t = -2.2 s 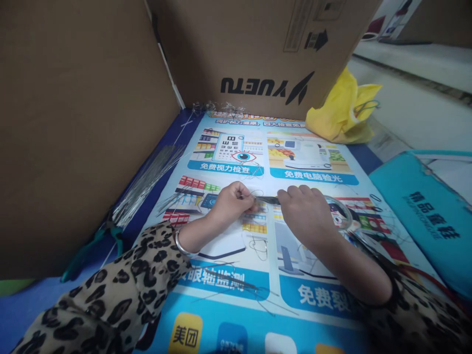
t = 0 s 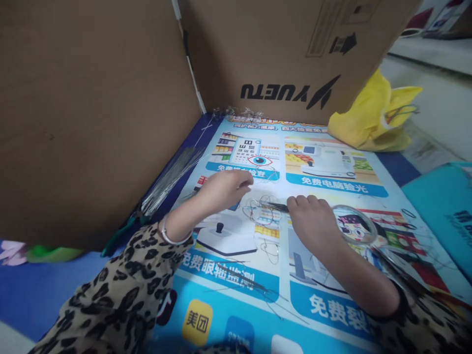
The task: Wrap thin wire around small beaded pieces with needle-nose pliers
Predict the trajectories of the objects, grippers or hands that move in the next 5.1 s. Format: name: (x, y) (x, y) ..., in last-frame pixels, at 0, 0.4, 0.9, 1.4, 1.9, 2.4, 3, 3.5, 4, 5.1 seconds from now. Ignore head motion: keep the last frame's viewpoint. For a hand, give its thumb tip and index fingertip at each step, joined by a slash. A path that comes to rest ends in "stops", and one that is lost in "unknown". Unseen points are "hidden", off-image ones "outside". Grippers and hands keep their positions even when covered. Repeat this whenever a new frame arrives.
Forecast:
yellow-handled needle-nose pliers: (284, 208) (284, 207) (285, 207) (289, 206) (306, 203) (289, 216) (262, 252) (270, 244) (275, 244) (304, 202)
short thin wire strand: hidden hidden hidden hidden hidden hidden hidden (255, 260) (262, 268) (282, 214)
left hand: (247, 189)/(252, 190) (216, 191)/(217, 195) (218, 195)/(218, 199) (226, 221)/(223, 228) (232, 255)/(237, 255) (233, 259)/(231, 262) (240, 259)/(242, 261) (244, 270)/(243, 273) (253, 278)/(252, 277) (280, 206)/(273, 207)
right hand: (299, 210)/(294, 209) (298, 209)/(294, 207) (298, 209)/(295, 207) (301, 209)/(296, 206) (314, 207)/(312, 209) (293, 219)/(294, 219) (258, 267)/(267, 268) (270, 264)/(280, 269) (277, 263)/(287, 267) (288, 212)/(290, 216)

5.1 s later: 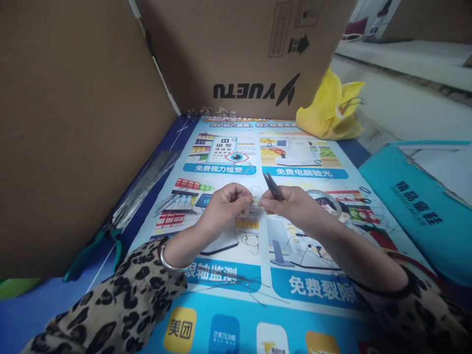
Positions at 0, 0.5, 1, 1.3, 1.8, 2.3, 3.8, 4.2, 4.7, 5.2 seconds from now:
yellow-handled needle-nose pliers: (275, 190) (257, 214) (274, 196) (271, 197) (251, 204) (253, 204) (259, 202) (257, 201) (253, 206) (253, 206)
short thin wire strand: (256, 205) (254, 203) (255, 198) (253, 199) (242, 190) (243, 189) (246, 188) (245, 189) (243, 194) (243, 194)
left hand: (253, 197)/(248, 199) (254, 196)/(252, 203) (250, 194)/(251, 199) (250, 194)/(254, 196) (235, 183)/(238, 188) (237, 185)/(240, 189) (240, 181)/(243, 186) (237, 181)/(244, 185) (239, 185)/(247, 189) (241, 188)/(248, 190)
right hand: (261, 202)/(264, 205) (266, 207)/(259, 211) (262, 198)/(264, 203) (258, 199)/(260, 205) (249, 205)/(251, 227) (251, 205)/(251, 225) (254, 207)/(263, 221) (254, 205)/(261, 222) (250, 209)/(258, 227) (250, 208)/(256, 227)

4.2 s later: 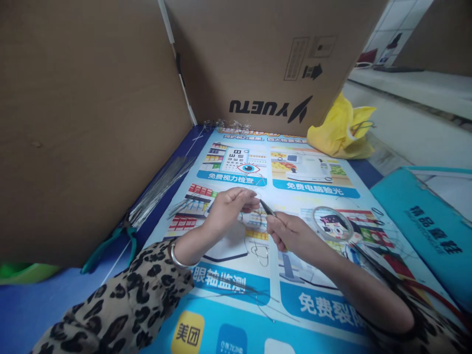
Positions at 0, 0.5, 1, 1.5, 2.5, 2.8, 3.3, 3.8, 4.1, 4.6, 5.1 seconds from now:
yellow-handled needle-nose pliers: (269, 211) (265, 216) (265, 216) (264, 219) (276, 212) (285, 207) (280, 209) stops
short thin wire strand: (259, 199) (256, 204) (256, 203) (253, 208) (258, 203) hidden hidden hidden hidden hidden hidden
left hand: (252, 190)/(257, 195) (254, 195)/(261, 200) (255, 197)/(261, 201) (253, 195)/(256, 203) (259, 202)/(263, 201) (251, 200)/(253, 192) (252, 205)/(251, 208) (254, 205)/(247, 213) (257, 204)/(250, 213) stops
right hand: (266, 216)/(272, 233) (263, 219)/(268, 238) (263, 218)/(267, 237) (260, 223)/(270, 237) (272, 218)/(284, 219) (279, 211)/(291, 214) (278, 214)/(289, 216) stops

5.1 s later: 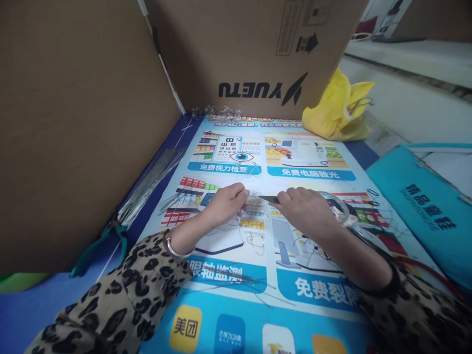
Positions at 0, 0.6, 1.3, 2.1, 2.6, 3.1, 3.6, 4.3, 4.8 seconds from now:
yellow-handled needle-nose pliers: (274, 200) (275, 199) (275, 199) (286, 192) (277, 200) (273, 203) (274, 205) (274, 203) (274, 200)
left hand: (250, 192)/(245, 204) (251, 199)/(250, 189) (252, 201)/(249, 198) (248, 201)/(246, 193) (250, 203)/(249, 198) (253, 205)/(252, 199) (254, 205)/(252, 200) (257, 203)/(252, 199) (257, 202)/(252, 198)
right hand: (274, 205)/(286, 203) (273, 202)/(284, 203) (272, 203)/(284, 203) (282, 197)/(293, 195) (278, 203)/(288, 203) (278, 207)/(284, 205) (285, 202)/(287, 204) (286, 200)/(286, 202) (286, 198)/(285, 199)

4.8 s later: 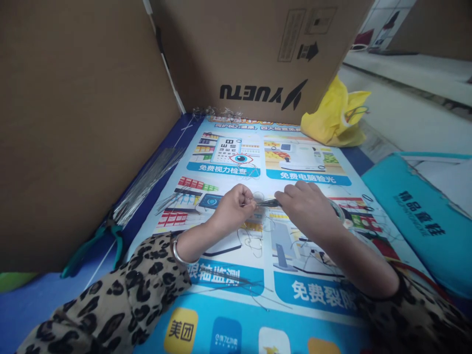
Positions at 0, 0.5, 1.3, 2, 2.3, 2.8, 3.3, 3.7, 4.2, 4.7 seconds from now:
yellow-handled needle-nose pliers: (273, 203) (275, 204) (275, 204) (275, 203) (275, 203) (282, 197) (280, 202) (279, 203) (281, 206) (279, 207)
left hand: (256, 204)/(252, 200) (257, 205)/(251, 202) (259, 206)/(252, 202) (259, 208)/(255, 202) (259, 207)/(255, 201) (254, 204)/(251, 198) (254, 206)/(254, 205) (247, 204)/(253, 203) stops
right hand: (284, 201)/(283, 202) (288, 201)/(286, 203) (286, 201)/(286, 203) (283, 199)/(282, 200) (283, 199)/(283, 200) (289, 198)/(288, 197) (290, 201)/(288, 201) (292, 200)/(291, 201) (297, 203)/(295, 209) (290, 208)/(290, 211)

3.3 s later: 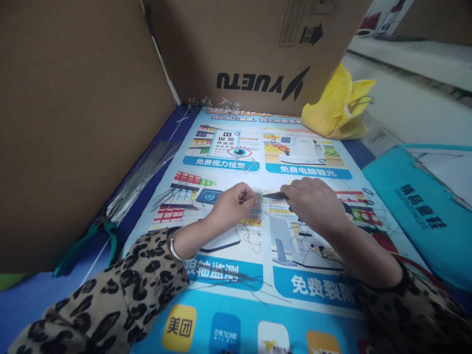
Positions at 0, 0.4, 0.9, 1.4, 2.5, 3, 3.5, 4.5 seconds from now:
right hand: (290, 195)/(288, 195) (293, 194)/(291, 195) (298, 197)/(296, 204) (290, 202)/(289, 205) (286, 201)/(284, 204) (283, 199)/(281, 199) stops

